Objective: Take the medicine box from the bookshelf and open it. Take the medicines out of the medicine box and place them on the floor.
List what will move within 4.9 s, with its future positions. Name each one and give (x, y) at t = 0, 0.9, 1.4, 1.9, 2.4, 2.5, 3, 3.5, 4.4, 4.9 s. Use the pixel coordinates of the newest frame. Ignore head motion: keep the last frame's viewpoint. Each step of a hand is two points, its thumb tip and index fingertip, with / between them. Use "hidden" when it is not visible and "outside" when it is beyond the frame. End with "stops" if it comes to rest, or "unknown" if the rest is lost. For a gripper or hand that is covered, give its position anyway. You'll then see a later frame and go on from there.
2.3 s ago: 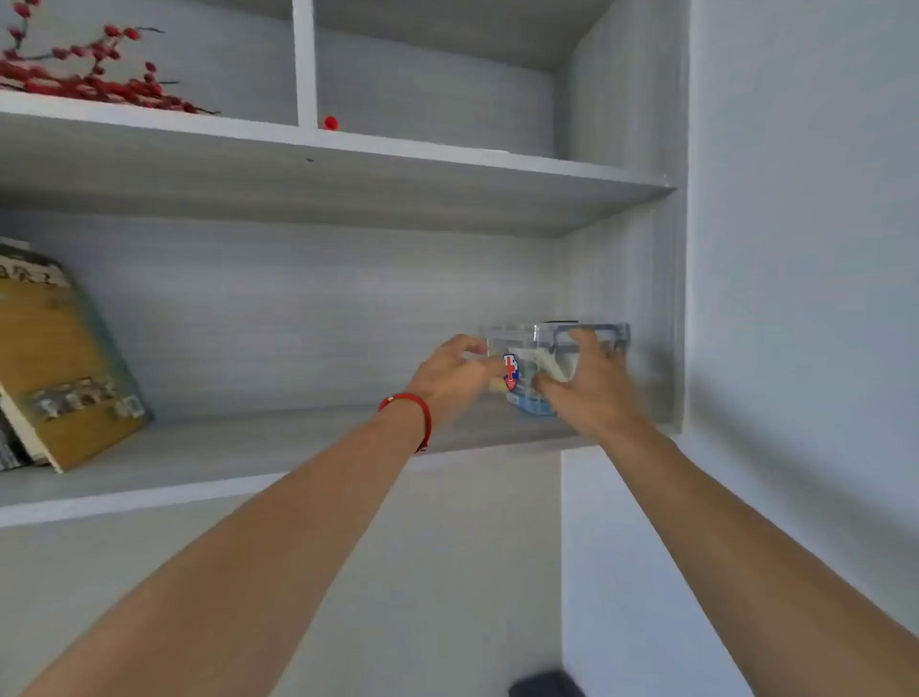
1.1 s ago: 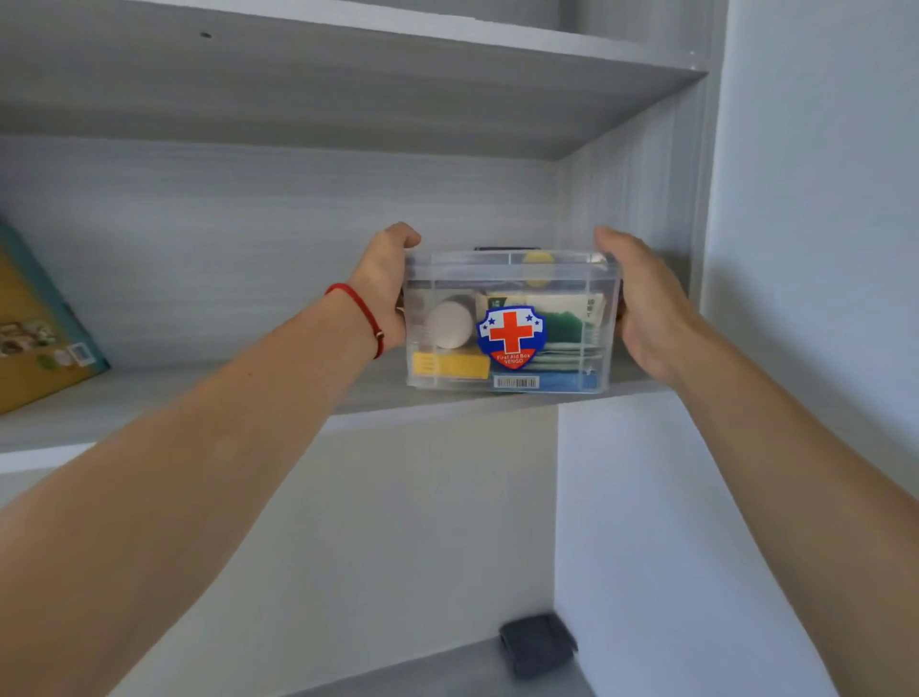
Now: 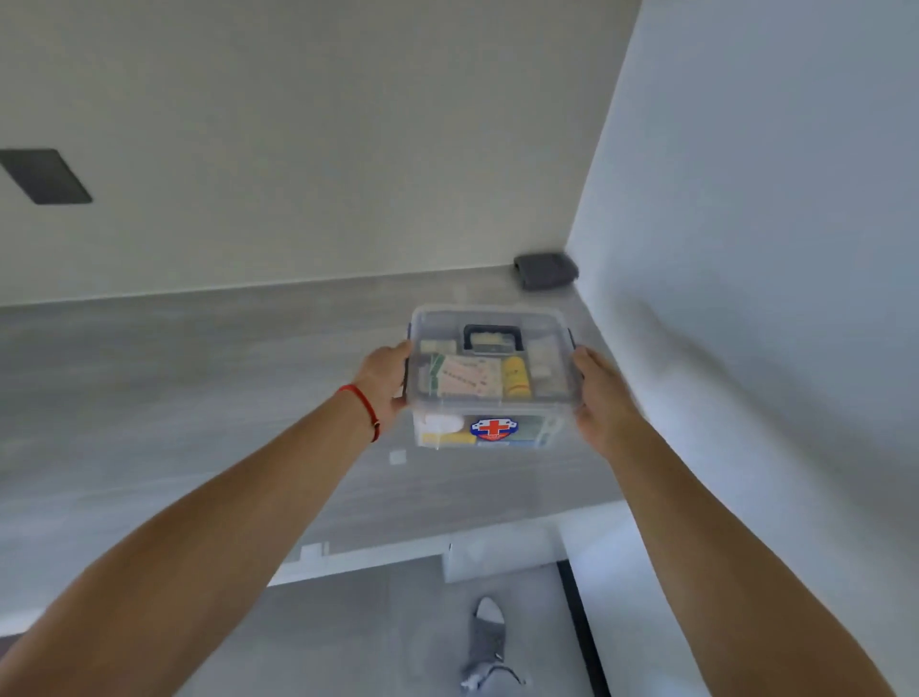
clear plastic medicine box: (491, 405) (472, 420) stops
clear lid with dark handle: (491, 356) (472, 391) (472, 391) (474, 382) (464, 289) (458, 285) (462, 312) stops
gray compartment tray with supplies: (491, 371) (473, 398) (473, 398) (473, 398) (473, 398) (473, 398) (473, 398) (473, 398) (471, 393) (474, 384)
left hand: (414, 345)/(424, 353) (395, 394)/(405, 396) (381, 402)/(386, 411) (411, 397)/(426, 391) (393, 327)/(407, 299) (391, 308)/(384, 282) (411, 302)/(407, 321) (397, 311)/(403, 327) (436, 413)/(421, 374) (416, 403)/(418, 391)
right hand: (570, 355)/(555, 351) (550, 385)/(548, 395) (553, 383)/(548, 392) (524, 370)/(523, 382) (516, 286)/(509, 278) (507, 280)/(508, 275) (512, 331)/(509, 329) (519, 333)/(506, 333) (527, 385)/(516, 376) (527, 382)/(513, 354)

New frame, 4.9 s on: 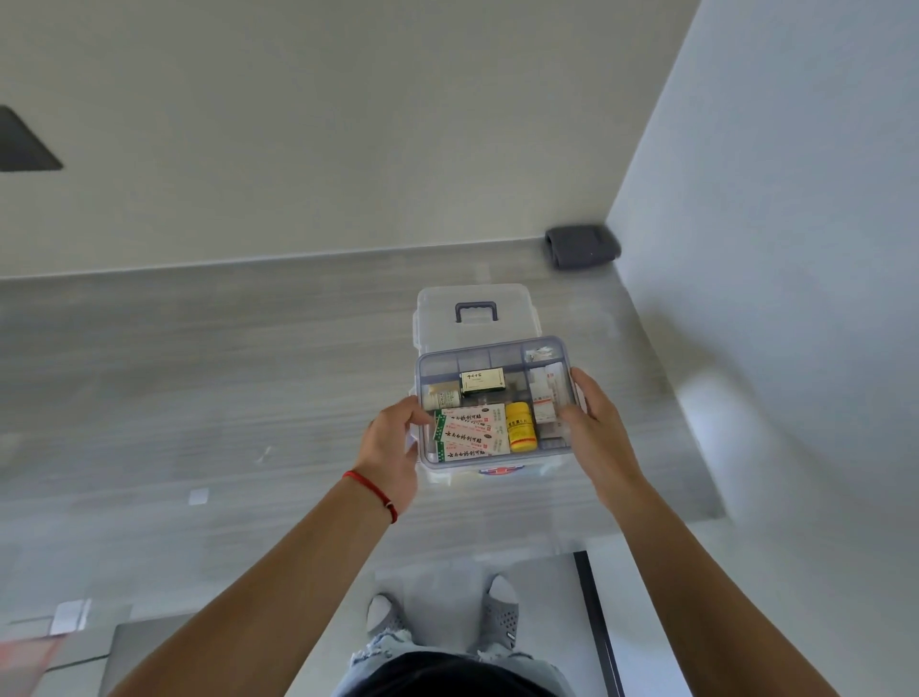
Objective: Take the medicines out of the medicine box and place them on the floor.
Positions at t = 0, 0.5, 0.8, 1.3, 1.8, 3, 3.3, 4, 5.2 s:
gray compartment tray with supplies: (497, 402) (499, 357) (472, 296) (477, 312) stops
white bottle with brown label: hidden (494, 409) (494, 409) (494, 409) (494, 409) (526, 370) (615, 372) (601, 383) (601, 383)
orange vitamin bottle: hidden (455, 436) (455, 436) (455, 436) (455, 436) (461, 444) (462, 447) (520, 375) (633, 405)
left hand: (429, 427)/(432, 412) (417, 372)/(417, 363) (394, 304)/(399, 299) (429, 297)/(428, 300) (402, 326)/(410, 327) (473, 417)/(462, 394) (475, 423)/(469, 394) (541, 395)/(539, 330) (549, 390)/(513, 384)
right hand: (560, 404)/(545, 372) (576, 354)/(544, 343) (543, 293)/(519, 292) (533, 305)/(525, 311) (561, 319)/(551, 310) (514, 368)/(533, 332) (595, 376)/(630, 351) (596, 385)/(605, 359) (645, 396)/(670, 374)

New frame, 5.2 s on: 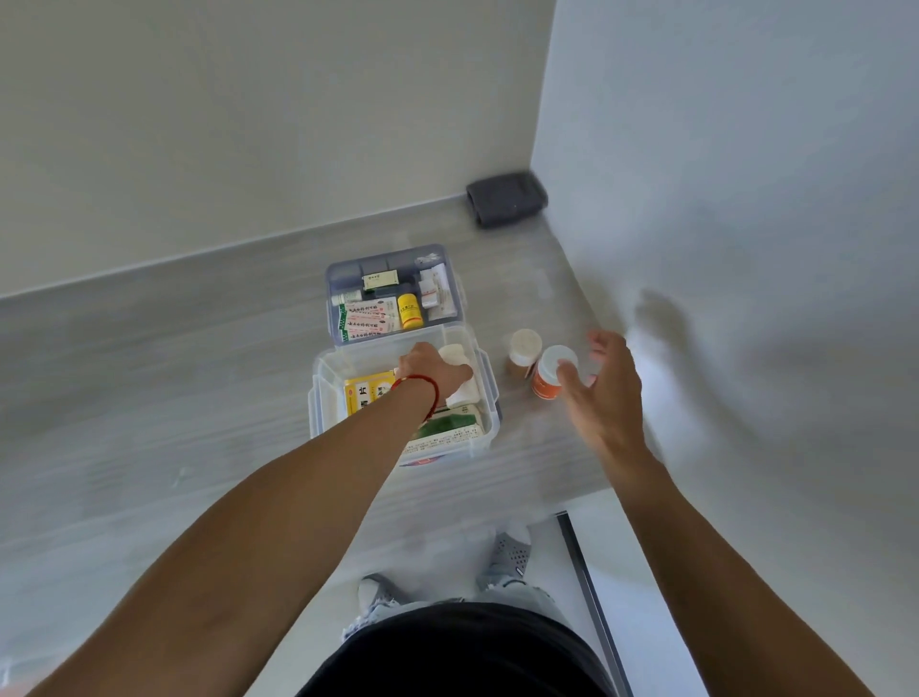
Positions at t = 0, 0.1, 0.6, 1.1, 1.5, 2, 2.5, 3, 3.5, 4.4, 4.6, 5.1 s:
plain white pill bottle: (459, 375) (453, 371) (568, 358) (567, 409) stops
white and dark green medicine carton: (444, 428) (444, 428) (444, 428) (446, 426) (439, 398) (624, 396) (609, 405) (604, 405) (595, 416) stops
white sachet with green stripe: hidden hidden hidden hidden (447, 428) (447, 428) (447, 428) (447, 428) (447, 428) (427, 428) (424, 419) (459, 351)
left hand: (467, 368)/(433, 365) (462, 362)/(439, 370) (496, 380)/(497, 350) (436, 437)/(434, 413) (426, 419)/(424, 367) (557, 398)/(572, 340) (517, 393)/(527, 369) (403, 395)/(414, 375) (390, 418)/(388, 386) (392, 432)/(393, 412) (389, 435)/(392, 414) (435, 358)/(441, 345)
right hand: (562, 363)/(589, 334) (552, 365)/(571, 333) (562, 348)/(577, 328) (555, 414)/(573, 389) (608, 396)/(601, 382) (652, 411)/(654, 393) (629, 426)/(641, 418) (615, 425)/(625, 413) (428, 396)/(427, 391) (425, 438)/(445, 378) (425, 424)/(437, 375) (477, 344)/(472, 315)

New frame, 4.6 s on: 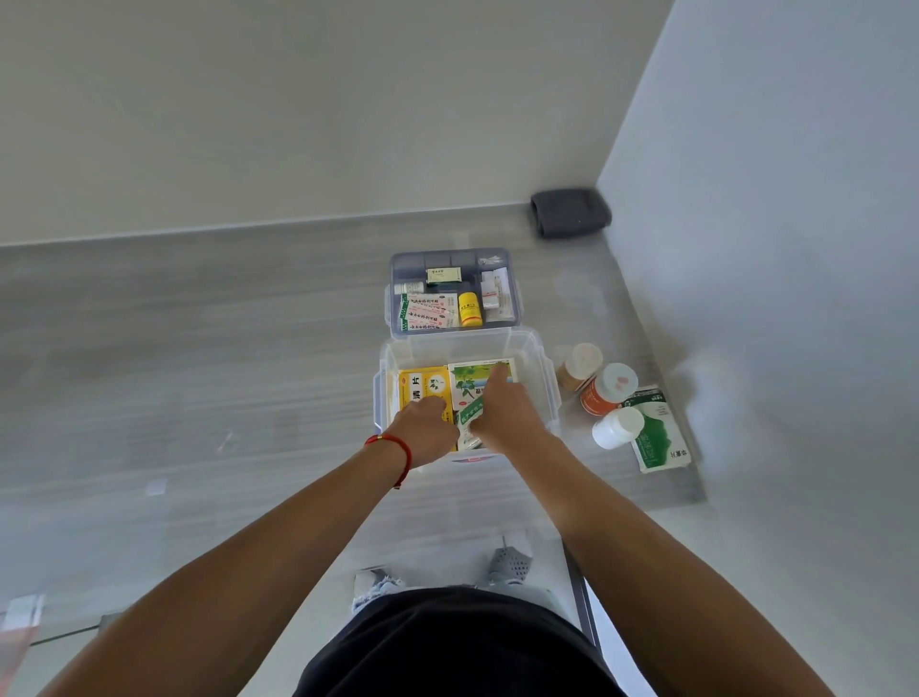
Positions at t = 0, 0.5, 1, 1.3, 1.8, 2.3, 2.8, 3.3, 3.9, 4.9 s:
white sachet with green stripe: (472, 418) (532, 356) (678, 427) (666, 425) stops
yellow medicine packet: (425, 397) (425, 397) (425, 397) (425, 397) (430, 410) (413, 407) (499, 385) (611, 508) (572, 477) (572, 477)
white sachet with green stripe: hidden (496, 429) (496, 429) (496, 429) (496, 429) (496, 429) (496, 429) (496, 429) (496, 429) (474, 383)
left hand: (447, 429)/(447, 408) (513, 360)/(517, 348) (531, 373)/(546, 360) (466, 378)/(477, 376) (370, 393)/(395, 361) (384, 392)/(379, 368) (448, 373)/(449, 356) (542, 508)/(549, 490) (437, 444)/(454, 449) (445, 392)/(438, 370)
right hand: (477, 423)/(493, 376) (557, 352)/(553, 322) (697, 453)/(713, 437) (676, 443)/(701, 435) (457, 417)/(453, 420) (433, 425)/(453, 396) (531, 406)/(534, 385) (645, 528)/(643, 517) (585, 424)/(577, 424) (508, 375)/(507, 371)

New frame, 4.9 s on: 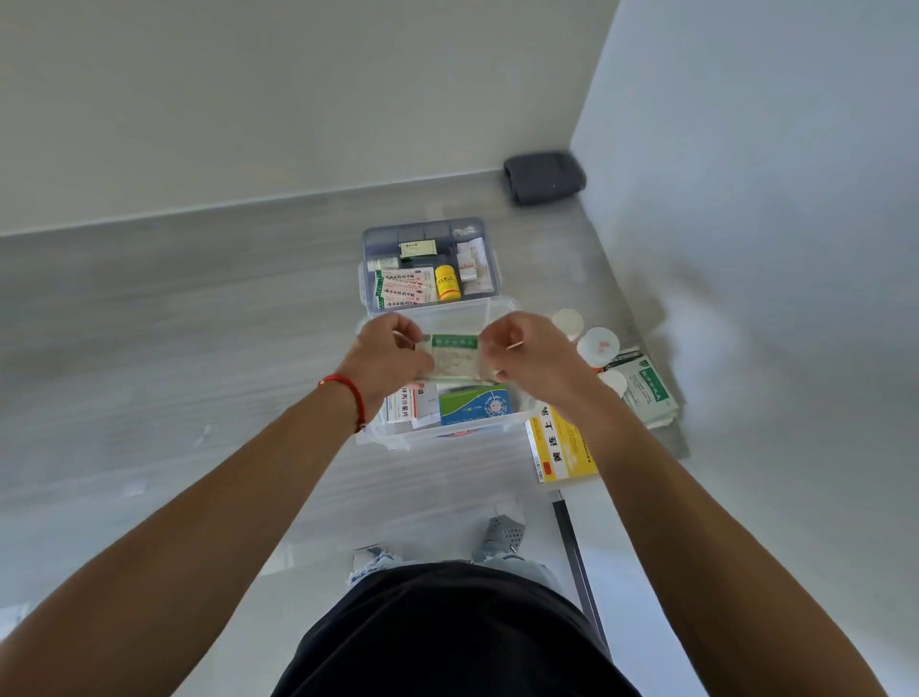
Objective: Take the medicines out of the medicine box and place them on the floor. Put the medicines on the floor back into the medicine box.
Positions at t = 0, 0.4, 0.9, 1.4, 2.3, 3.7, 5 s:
white sachet with green stripe: (455, 356) (595, 398) (555, 438) stops
blue and green tablet box: (475, 404) (475, 404) (475, 404) (488, 399) (424, 342) (281, 462) (257, 462)
left hand: (425, 368)/(417, 346) (455, 362)/(456, 361) (447, 413)/(439, 400) (462, 410)/(465, 395) (413, 375)/(405, 352) (299, 418)/(307, 402) (353, 386)/(355, 352)
right hand: (488, 346)/(487, 342) (627, 411)/(625, 392) (595, 447)/(600, 434) (537, 397)/(529, 378) (436, 346)/(442, 340) (485, 379)/(475, 361) (509, 360)/(510, 313)

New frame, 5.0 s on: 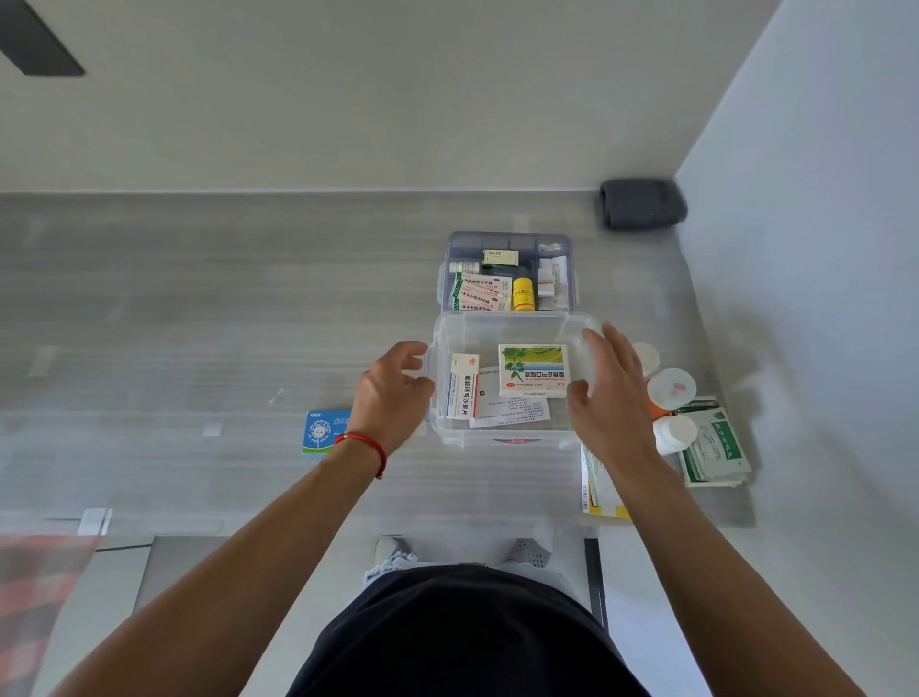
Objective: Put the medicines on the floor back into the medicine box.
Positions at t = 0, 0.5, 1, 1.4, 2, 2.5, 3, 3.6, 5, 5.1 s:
blue and green tablet box: (330, 431) (330, 431) (330, 431) (330, 431) (299, 438) (275, 441) (171, 434) outside outside outside
left hand: (419, 380)/(426, 347) (429, 381)/(439, 340) (379, 387)/(394, 351) (329, 438)/(339, 403) (318, 454)/(339, 404) (303, 459)/(319, 405) (239, 458)/(227, 411) outside outside outside
right hand: (576, 385)/(585, 337) (564, 385)/(568, 347) (517, 382)/(508, 353) (436, 388)/(424, 361) (372, 434)/(359, 412) (360, 456)/(363, 407) (298, 429)/(267, 399) outside outside outside

